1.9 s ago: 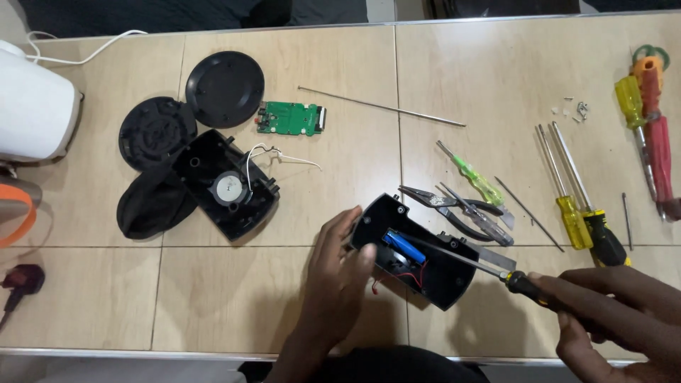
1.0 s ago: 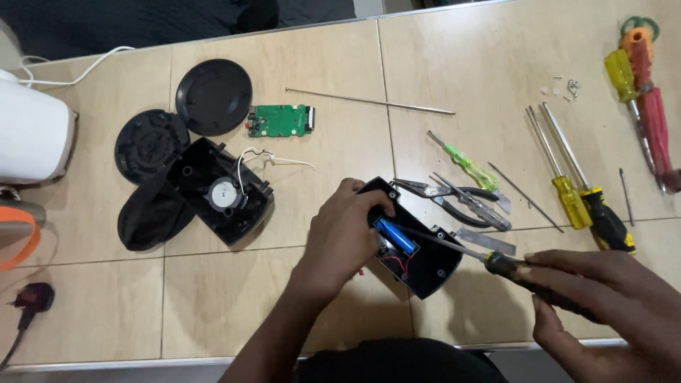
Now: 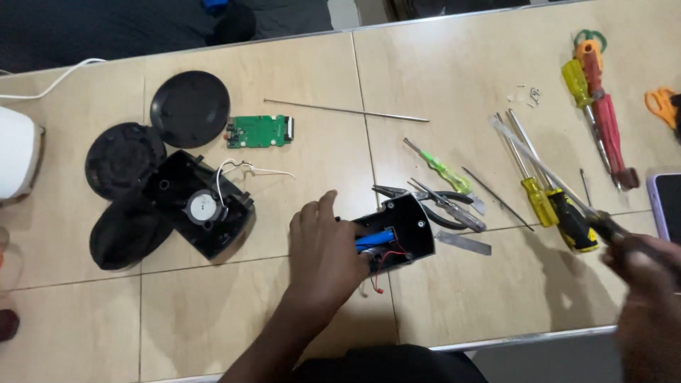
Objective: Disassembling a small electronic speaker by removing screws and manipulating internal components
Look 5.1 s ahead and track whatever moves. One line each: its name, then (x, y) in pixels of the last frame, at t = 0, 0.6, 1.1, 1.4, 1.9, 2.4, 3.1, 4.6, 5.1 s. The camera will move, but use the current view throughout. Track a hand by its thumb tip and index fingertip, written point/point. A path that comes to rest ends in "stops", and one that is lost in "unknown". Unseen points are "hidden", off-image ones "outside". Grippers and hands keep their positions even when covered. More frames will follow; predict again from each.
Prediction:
black speaker casing half with blue battery: (383, 236) (392, 238) (396, 240) (393, 238) (391, 240) (392, 238) stops
black-handled flat screwdriver: (594, 217) (512, 202) stops
left hand: (366, 259)/(358, 241) (359, 249)/(356, 244) (370, 245)/(362, 244) (362, 254)/(362, 239) (365, 301)/(356, 248) (368, 273)/(357, 247) (374, 265)/(366, 251) (367, 261)/(368, 243) (364, 242)/(366, 235)
right hand: (638, 259)/(635, 240) (515, 232)/(529, 218) (399, 279)/(388, 232) (396, 272)/(375, 242) (386, 274)/(372, 239) (386, 267)/(373, 234) (385, 264)/(378, 242) (384, 263)/(377, 236) (391, 262)/(379, 236)

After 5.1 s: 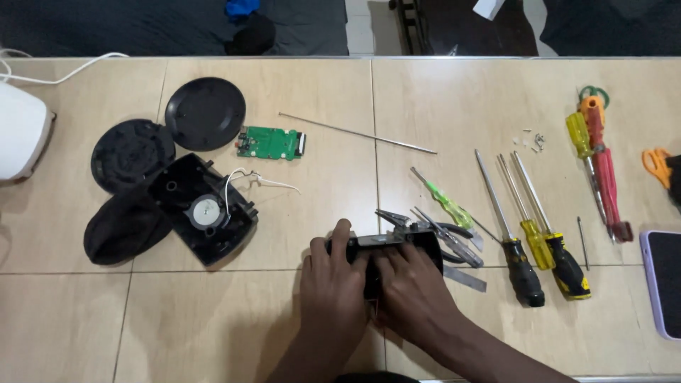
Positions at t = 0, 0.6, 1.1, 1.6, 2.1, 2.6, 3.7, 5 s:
flat metal cutter blade: (464, 278) (464, 278) (464, 278) (464, 278) (464, 278) (464, 278) (449, 274) (459, 276)
left hand: (359, 268)/(362, 260) (359, 253)/(361, 254) (358, 269)/(361, 263) (365, 270)/(361, 263) (371, 273)/(373, 262) (373, 264)/(371, 264) (380, 288)/(381, 252) (382, 299)/(390, 263)
right hand: (383, 290)/(374, 262) (386, 278)/(373, 250) (385, 276)/(379, 264) (383, 284)/(378, 255) (384, 274)/(378, 252) (391, 277)/(375, 251) (465, 285)/(460, 275) (472, 291)/(473, 278)

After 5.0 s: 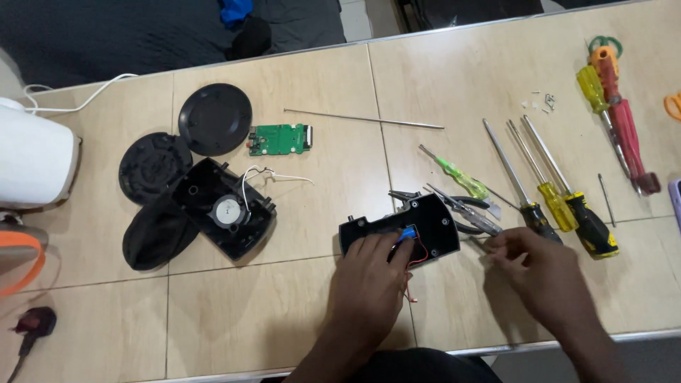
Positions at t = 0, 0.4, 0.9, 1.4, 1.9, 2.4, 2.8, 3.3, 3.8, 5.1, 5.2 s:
black speaker casing half with blue battery: (399, 234) (404, 236) (404, 234) (405, 237) (406, 234) (413, 235) stops
flat metal cutter blade: (480, 245) (455, 226) (425, 230) (422, 230) hidden hidden hidden (424, 227) (430, 231) hidden hidden
left hand: (406, 274)/(409, 238) (395, 269)/(411, 237) (403, 258)/(410, 240) (408, 281)/(409, 237) (408, 276)/(408, 236) (409, 259)/(412, 246) (407, 256)/(411, 239) (408, 252)/(406, 233) (415, 253)/(412, 237) (418, 262)/(414, 240) (416, 264)/(412, 238)
right hand: (495, 258)/(494, 246) (469, 238)/(462, 225) (442, 235)/(437, 232) (440, 237)/(431, 237) (440, 235)/(437, 238) (433, 244)/(440, 250) (432, 246)/(430, 248) (434, 229)/(429, 222) (442, 237)/(438, 233) (442, 235)/(441, 247) (440, 239)/(438, 247)

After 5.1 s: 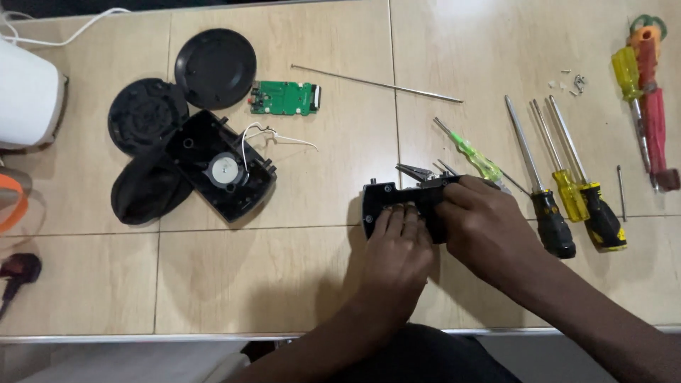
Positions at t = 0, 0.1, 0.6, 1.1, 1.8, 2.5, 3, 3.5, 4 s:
flat metal cutter blade: hidden hidden (426, 208) (435, 215) (442, 210) (441, 209) hidden hidden hidden
left hand: (422, 242)/(419, 219) (419, 245)/(417, 217) (410, 266)/(413, 213) (405, 228)/(409, 225) (406, 222)/(410, 208) (410, 226)/(410, 218) (418, 236)/(412, 222) (422, 242)/(414, 227) (417, 231)/(414, 214)
right hand: (451, 217)/(449, 229) (448, 221)/(445, 229) (432, 213)/(428, 204) (449, 231)/(437, 219) (460, 225)/(448, 211) (463, 221)/(444, 211) (459, 218)/(444, 206) (449, 213)/(446, 207) (457, 218)/(446, 211)

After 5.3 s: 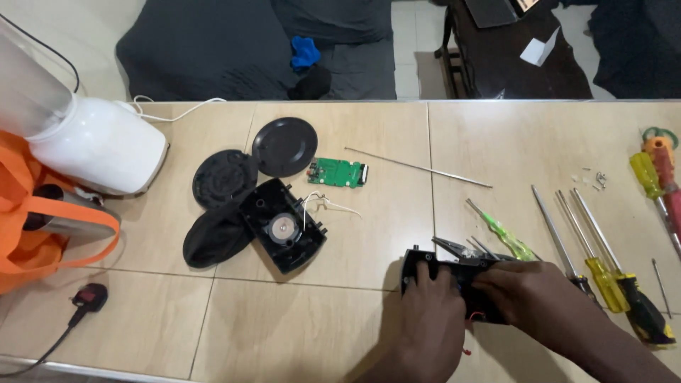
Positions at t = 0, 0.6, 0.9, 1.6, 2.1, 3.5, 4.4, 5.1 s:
black speaker casing half with blue battery: (458, 287) (455, 285) (453, 286) (449, 288) (462, 277) (444, 283) (443, 282) (450, 264)
flat metal cutter blade: hidden hidden hidden (551, 282) (564, 292) (550, 299) hidden hidden
left hand: (455, 306)/(450, 299) (450, 316)/(448, 310) (448, 311)/(446, 314) (453, 325)/(446, 282) (441, 311)/(439, 282) (430, 323)/(429, 301) (456, 339)/(449, 310) (448, 295)/(441, 295)
right hand: (477, 308)/(476, 295) (480, 289)/(470, 279) (492, 297)/(473, 282) (566, 303)/(566, 293) (573, 310)/(581, 296) (531, 300)/(507, 284) (537, 251)/(553, 214) (504, 289)/(507, 264)

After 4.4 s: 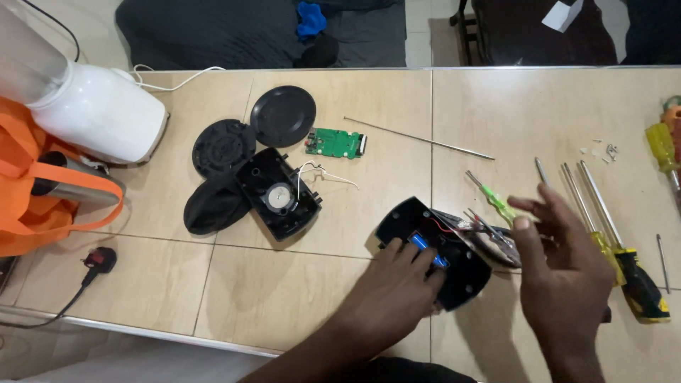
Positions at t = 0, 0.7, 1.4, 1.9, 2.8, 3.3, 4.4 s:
black speaker casing half with blue battery: (433, 253) (440, 236) (439, 247) (440, 252) (436, 238) (437, 236) (461, 238)
flat metal cutter blade: hidden hidden (532, 255) (534, 270) (539, 288) (543, 271) hidden
left hand: (442, 307)/(437, 280) (437, 266)/(431, 266) (414, 249)/(416, 253) (414, 256)/(420, 261) (415, 254)/(426, 255) (421, 246)/(423, 237) (419, 234)/(428, 241)
right hand: (523, 222)/(543, 185) (491, 260)/(495, 235) (530, 263)/(531, 260) (532, 287)/(546, 287) (530, 296)/(550, 322) (543, 285)/(553, 293) (483, 241)/(473, 234)

